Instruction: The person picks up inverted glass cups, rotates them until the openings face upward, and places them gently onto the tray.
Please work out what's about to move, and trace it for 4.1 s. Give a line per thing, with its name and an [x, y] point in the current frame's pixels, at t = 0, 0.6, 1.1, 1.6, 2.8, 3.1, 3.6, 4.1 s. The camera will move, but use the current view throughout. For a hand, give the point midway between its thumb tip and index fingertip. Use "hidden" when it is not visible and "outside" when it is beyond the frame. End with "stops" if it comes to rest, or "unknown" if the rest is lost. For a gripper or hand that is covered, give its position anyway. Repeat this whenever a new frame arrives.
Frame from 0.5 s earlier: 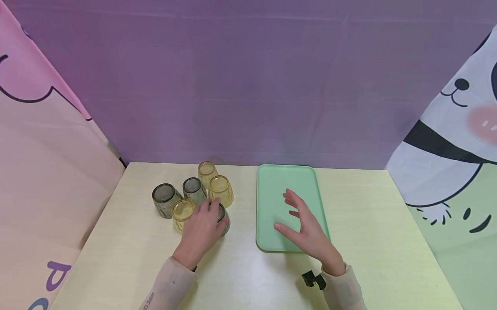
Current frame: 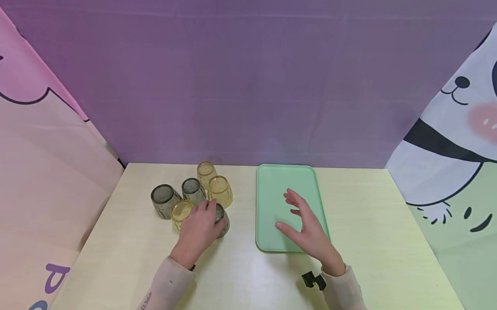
gray glass cup: [219, 220] [224, 218] [231, 215] [235, 213] [248, 214] [248, 215] [250, 215] [258, 211]
left hand: [215, 209] [214, 206] [212, 204] [214, 204] [225, 207] [225, 206] [226, 207] [223, 210]
right hand: [275, 205] [278, 204] [279, 205] [269, 210] [255, 213] [254, 213] [256, 213] [262, 210]

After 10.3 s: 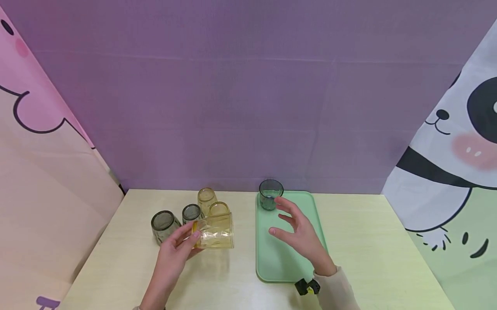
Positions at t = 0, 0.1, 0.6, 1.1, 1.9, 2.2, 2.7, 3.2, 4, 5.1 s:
yellow glass cup: [214, 232] [214, 232] [218, 230] [223, 231] [229, 232] [230, 233] [230, 233] [233, 232] [250, 227] [287, 214]
left hand: [193, 225] [193, 224] [196, 224] [200, 225] [205, 227] [206, 227] [208, 227] [206, 227] [198, 228] [177, 224]
right hand: [266, 212] [266, 212] [255, 221] [240, 226] [235, 227] [235, 228] [236, 228] [238, 228] [250, 224] [279, 209]

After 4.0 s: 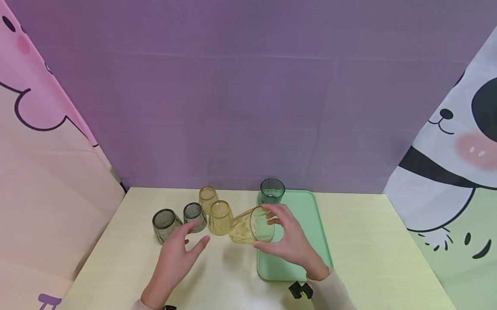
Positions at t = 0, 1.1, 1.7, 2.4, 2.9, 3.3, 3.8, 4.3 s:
yellow glass cup: [252, 226] [289, 213] [296, 203] [299, 195] stops
gray glass cup: [166, 225] [166, 225] [171, 226] [171, 226] [172, 227] [173, 230] [179, 235] [192, 239]
left hand: [200, 226] [178, 223] [167, 217] [166, 214] [167, 215] [166, 216] [173, 221] [184, 225]
right hand: [252, 223] [281, 209] [288, 196] [292, 188] [292, 189] [293, 187] [288, 195] [282, 205]

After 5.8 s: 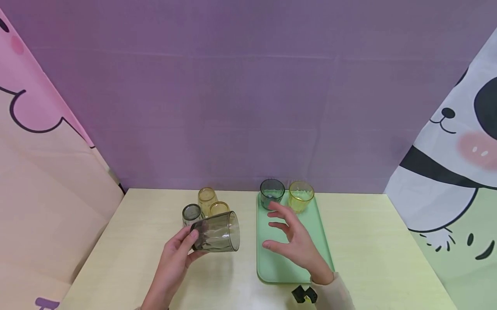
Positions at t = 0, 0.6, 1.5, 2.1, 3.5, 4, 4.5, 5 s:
gray glass cup: [215, 233] [224, 234] [231, 234] [233, 235] [249, 232] [265, 223] [272, 217] [273, 216]
left hand: [195, 225] [205, 226] [210, 227] [212, 227] [202, 228] [197, 229] [191, 228] [186, 220]
right hand: [260, 221] [245, 227] [239, 231] [241, 231] [250, 229] [259, 221] [266, 212] [267, 210]

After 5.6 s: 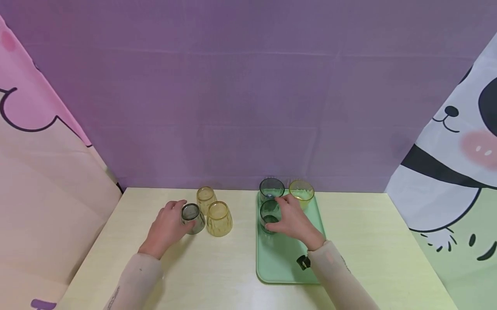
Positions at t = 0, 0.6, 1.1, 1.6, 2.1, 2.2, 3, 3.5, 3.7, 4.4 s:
small gray glass cup: [193, 218] [195, 218] [195, 218] [194, 219] [192, 224] [192, 225] [196, 230] [203, 234] [207, 234] [208, 234]
left hand: [185, 210] [192, 207] [193, 208] [190, 209] [187, 212] [187, 213] [189, 217] [192, 221] stops

